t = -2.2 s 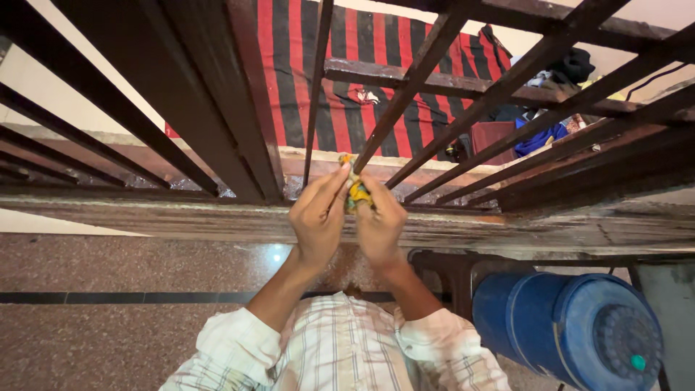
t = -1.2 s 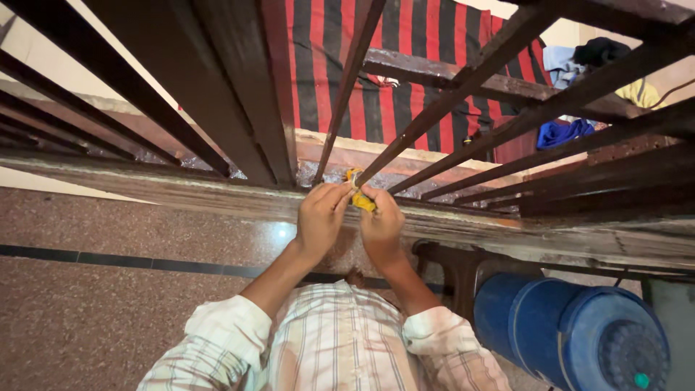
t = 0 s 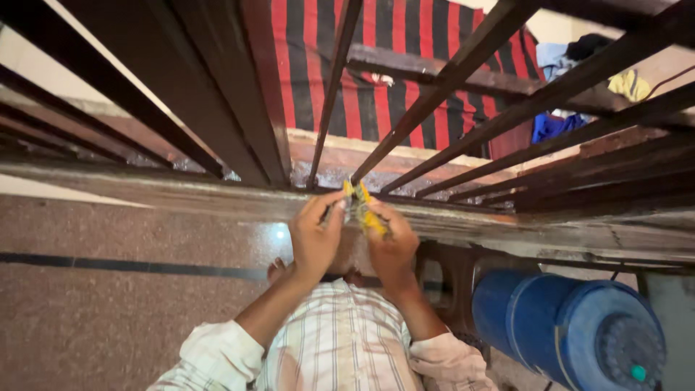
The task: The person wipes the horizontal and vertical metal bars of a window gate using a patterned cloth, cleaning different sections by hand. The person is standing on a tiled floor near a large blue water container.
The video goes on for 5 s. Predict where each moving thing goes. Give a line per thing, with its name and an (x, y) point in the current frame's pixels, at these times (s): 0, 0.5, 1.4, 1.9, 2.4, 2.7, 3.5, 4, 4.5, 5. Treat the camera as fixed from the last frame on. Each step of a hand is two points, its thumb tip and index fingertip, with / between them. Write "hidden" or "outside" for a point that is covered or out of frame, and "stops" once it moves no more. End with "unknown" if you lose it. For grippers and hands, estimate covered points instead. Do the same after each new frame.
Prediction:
yellow patterned cloth: (362, 207) (352, 186) (390, 173) (383, 181) (404, 189) (395, 211) (376, 209) (383, 207) (374, 215) (380, 208)
left hand: (339, 206)/(340, 195) (344, 192)/(341, 170) (383, 157)/(390, 136) (372, 180)/(364, 159) (390, 194)/(393, 153) (383, 198)/(383, 184) (371, 214)/(365, 210) (363, 232)/(362, 227) (365, 211)/(366, 199) (357, 236)/(358, 235)
right hand: (376, 222)/(375, 205) (357, 217)/(371, 182) (426, 164)/(396, 147) (411, 165)/(400, 166) (420, 175)/(399, 169) (401, 199)/(406, 188) (379, 225)/(380, 233) (389, 211)/(397, 204) (377, 238)/(378, 236) (387, 209)/(390, 207)

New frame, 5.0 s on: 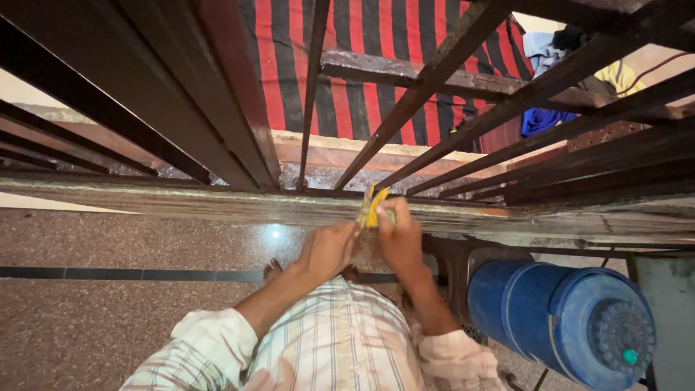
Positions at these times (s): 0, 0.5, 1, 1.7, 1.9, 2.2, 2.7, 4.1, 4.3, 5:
yellow patterned cloth: (374, 206) (370, 211) (365, 210) (363, 213) (362, 205) (373, 207) (367, 203) (408, 192) (380, 206) (479, 152)
left hand: (351, 235)/(352, 234) (353, 221)/(357, 214) (354, 217)/(354, 211) (352, 218)/(353, 216) (344, 212)/(346, 213) (364, 206)/(358, 204) (346, 229)/(341, 230) (393, 197)/(390, 187) (371, 207)/(368, 204) (451, 177)/(450, 153)
right hand: (380, 208)/(384, 205) (375, 229)/(377, 229) (366, 233)/(363, 226) (373, 216)/(374, 206) (375, 219)/(377, 212) (380, 249)/(380, 244) (376, 200)/(380, 195) (411, 197)/(412, 190) (381, 210)/(383, 204) (487, 167)/(490, 143)

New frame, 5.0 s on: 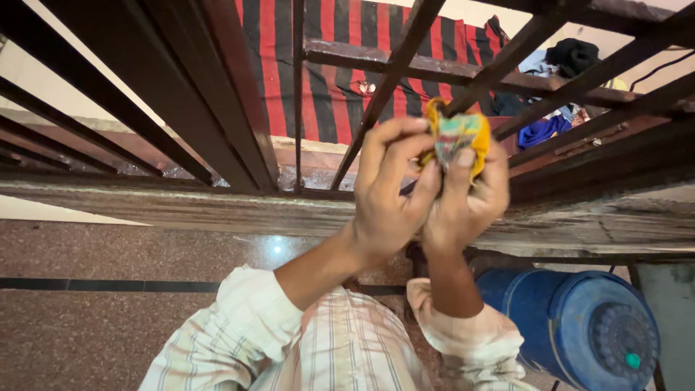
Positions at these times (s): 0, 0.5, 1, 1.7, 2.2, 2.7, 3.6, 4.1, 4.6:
yellow patterned cloth: (457, 136) (420, 151) (381, 185) (398, 162) (383, 169) (406, 146) (391, 157) (409, 154) (363, 192)
left hand: (432, 159)/(429, 135) (402, 157)/(408, 144) (373, 192)/(373, 177) (379, 185)/(387, 158) (422, 264)/(433, 253) (405, 230)/(417, 209) (380, 164)/(381, 139) (391, 156)/(395, 127) (345, 200)/(351, 192)
right hand: (465, 149)/(468, 129) (419, 160)/(437, 155) (383, 186)/(389, 181) (404, 162)/(412, 161) (396, 169)/(417, 167) (418, 150)/(439, 142) (410, 150)/(420, 138) (412, 161)/(427, 142) (387, 191)/(389, 168)

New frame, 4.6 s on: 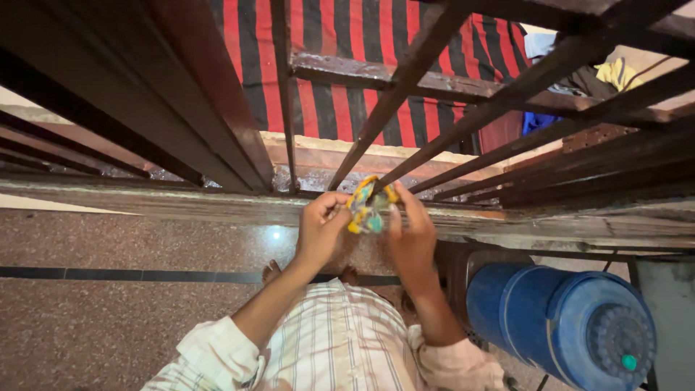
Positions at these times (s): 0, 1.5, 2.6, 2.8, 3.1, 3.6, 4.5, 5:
yellow patterned cloth: (369, 206) (440, 217) (498, 153) (483, 157) (510, 155) (438, 179) (507, 150) (408, 191)
left hand: (350, 213)/(356, 204) (418, 200)/(422, 200) (468, 179)/(474, 153) (466, 180)/(470, 152) (430, 199)/(445, 182) (335, 169)/(343, 156) (397, 116)/(392, 115) (391, 111)/(383, 117)
right hand: (395, 207)/(399, 183) (465, 233)/(480, 198) (516, 178)/(523, 153) (502, 185)/(487, 140) (562, 154)/(537, 116) (460, 178)/(444, 162) (563, 153)/(522, 118) (421, 192)/(409, 184)

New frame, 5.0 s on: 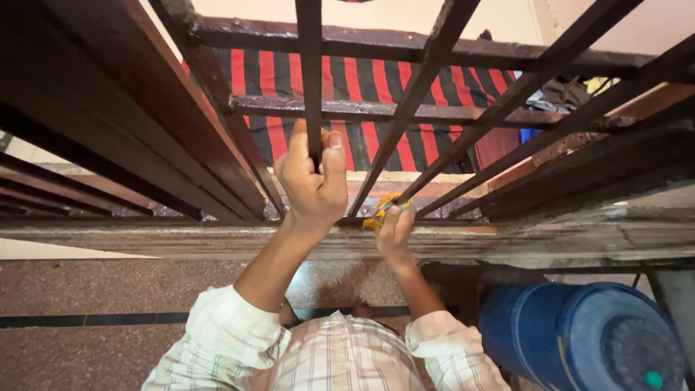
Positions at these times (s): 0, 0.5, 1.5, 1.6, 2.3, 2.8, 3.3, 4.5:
yellow patterned cloth: (386, 210) (438, 162) (394, 204) (410, 182) (417, 185) (384, 217) (425, 175) (381, 213)
left hand: (333, 137)/(329, 143) (332, 139)/(326, 134) (332, 130)/(328, 133) (332, 134)/(326, 136) (329, 152)/(323, 148) (338, 150)/(334, 151) (334, 143)/(326, 148) (332, 144)/(326, 146)
right hand: (396, 209)/(388, 203) (494, 145)/(449, 131) (410, 199)/(395, 193) (434, 184)/(415, 170) (447, 184)/(423, 168) (392, 213)/(385, 212) (457, 167)/(436, 145) (394, 207)/(383, 206)

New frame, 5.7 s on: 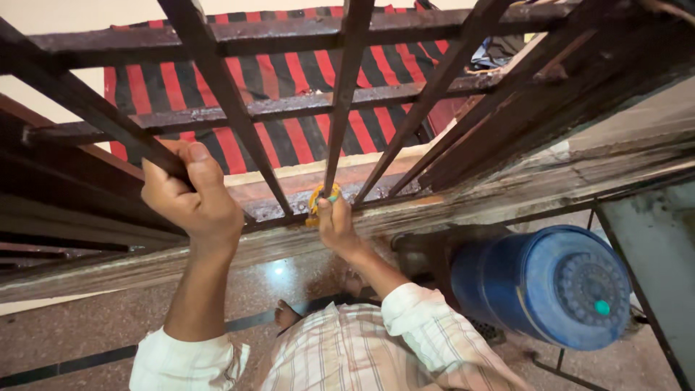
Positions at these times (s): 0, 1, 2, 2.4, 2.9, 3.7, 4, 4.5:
yellow patterned cloth: (321, 201) (323, 196) (329, 149) (327, 197) (329, 164) (329, 196) (335, 157) (332, 174)
left hand: (196, 147)/(197, 159) (189, 144)/(194, 158) (194, 145)/(196, 158) (200, 146)/(201, 158) (205, 145)/(206, 158) (203, 148)/(207, 161) (211, 150)/(210, 161) (212, 145)/(210, 158)
right hand: (322, 200)/(318, 199) (322, 192)/(317, 192) (347, 153)/(325, 138) (328, 197)/(322, 199) (353, 161)/(327, 145) (330, 198)/(325, 194) (357, 157)/(335, 144) (348, 171)/(329, 166)

